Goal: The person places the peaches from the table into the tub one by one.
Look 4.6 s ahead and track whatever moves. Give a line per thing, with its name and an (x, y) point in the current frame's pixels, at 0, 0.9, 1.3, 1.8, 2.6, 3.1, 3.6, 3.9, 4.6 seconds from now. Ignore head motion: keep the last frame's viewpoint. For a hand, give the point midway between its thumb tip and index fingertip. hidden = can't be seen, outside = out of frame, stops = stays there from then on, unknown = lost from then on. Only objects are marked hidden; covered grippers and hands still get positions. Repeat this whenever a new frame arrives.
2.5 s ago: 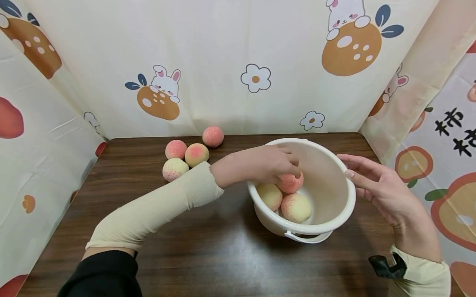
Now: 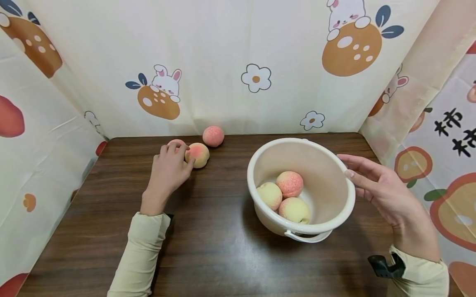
pale yellow speckled peach: hidden (177, 170) (177, 171) (177, 172) (178, 170) (182, 163) (191, 156) (201, 153) (230, 149)
left hand: (188, 155) (181, 164) (184, 166) (185, 169) (184, 166) (190, 163) (201, 158) (210, 154) (241, 153)

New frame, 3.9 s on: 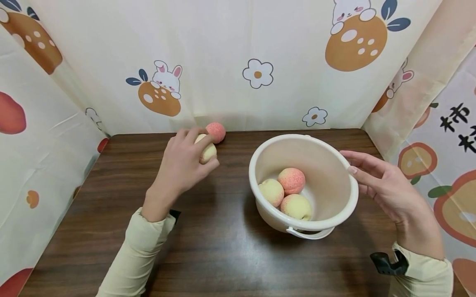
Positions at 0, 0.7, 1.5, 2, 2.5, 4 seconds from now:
pale yellow speckled peach: (202, 149) (231, 145) (265, 160) (280, 172) (282, 175) (276, 175)
left hand: (212, 151) (242, 149) (278, 164) (294, 180) (294, 185) (279, 184)

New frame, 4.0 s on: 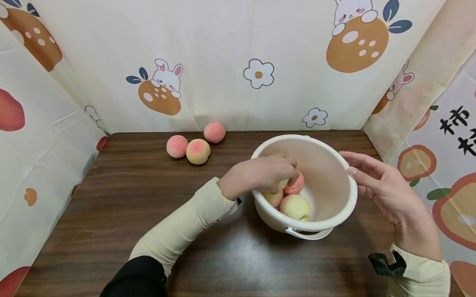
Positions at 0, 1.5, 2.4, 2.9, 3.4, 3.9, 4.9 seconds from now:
left hand: (279, 185) (291, 158) (249, 137) (221, 131) (208, 134) (207, 139) (209, 146)

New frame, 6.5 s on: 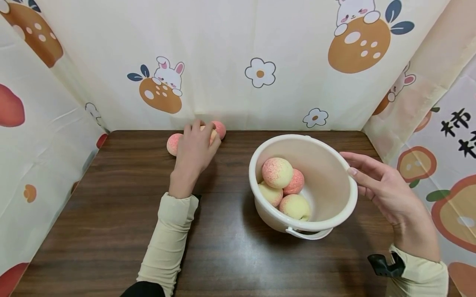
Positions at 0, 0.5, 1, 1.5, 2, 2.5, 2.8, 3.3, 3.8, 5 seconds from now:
golden peach with red tip: (207, 138) (219, 137) (236, 142) (250, 149) (270, 161) (289, 178) (293, 188) (294, 201) (286, 203) (283, 203)
left hand: (214, 132) (229, 133) (247, 138) (262, 145) (283, 159) (303, 183) (306, 198) (307, 212) (298, 213) (295, 173)

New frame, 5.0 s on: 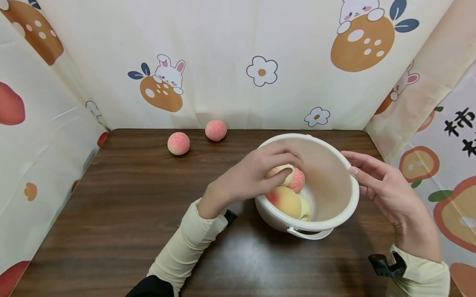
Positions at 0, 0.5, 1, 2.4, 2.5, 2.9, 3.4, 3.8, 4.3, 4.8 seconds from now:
pink peach: (178, 144) (178, 144) hidden (179, 141) (179, 141) (180, 141) (181, 137) (184, 132) (192, 127) (204, 128)
left hand: (297, 173) (258, 140) (210, 122) (185, 136) (186, 137) (187, 137) (188, 134) (191, 129) (202, 124) (215, 126)

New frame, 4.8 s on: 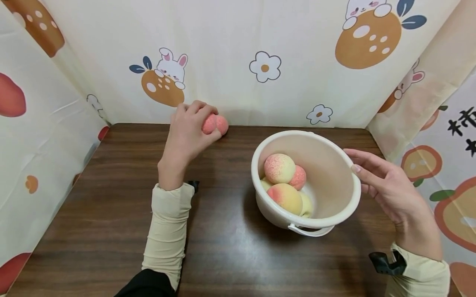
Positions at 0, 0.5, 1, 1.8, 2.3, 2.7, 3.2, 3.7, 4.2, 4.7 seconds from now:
pink peach: (206, 123) (219, 126) (242, 135) (294, 154) (317, 169) (317, 178) (316, 183) stops
left hand: (217, 122) (230, 125) (253, 136) (308, 164) (328, 181) (328, 191) (323, 194) (322, 181) (317, 159) (292, 131)

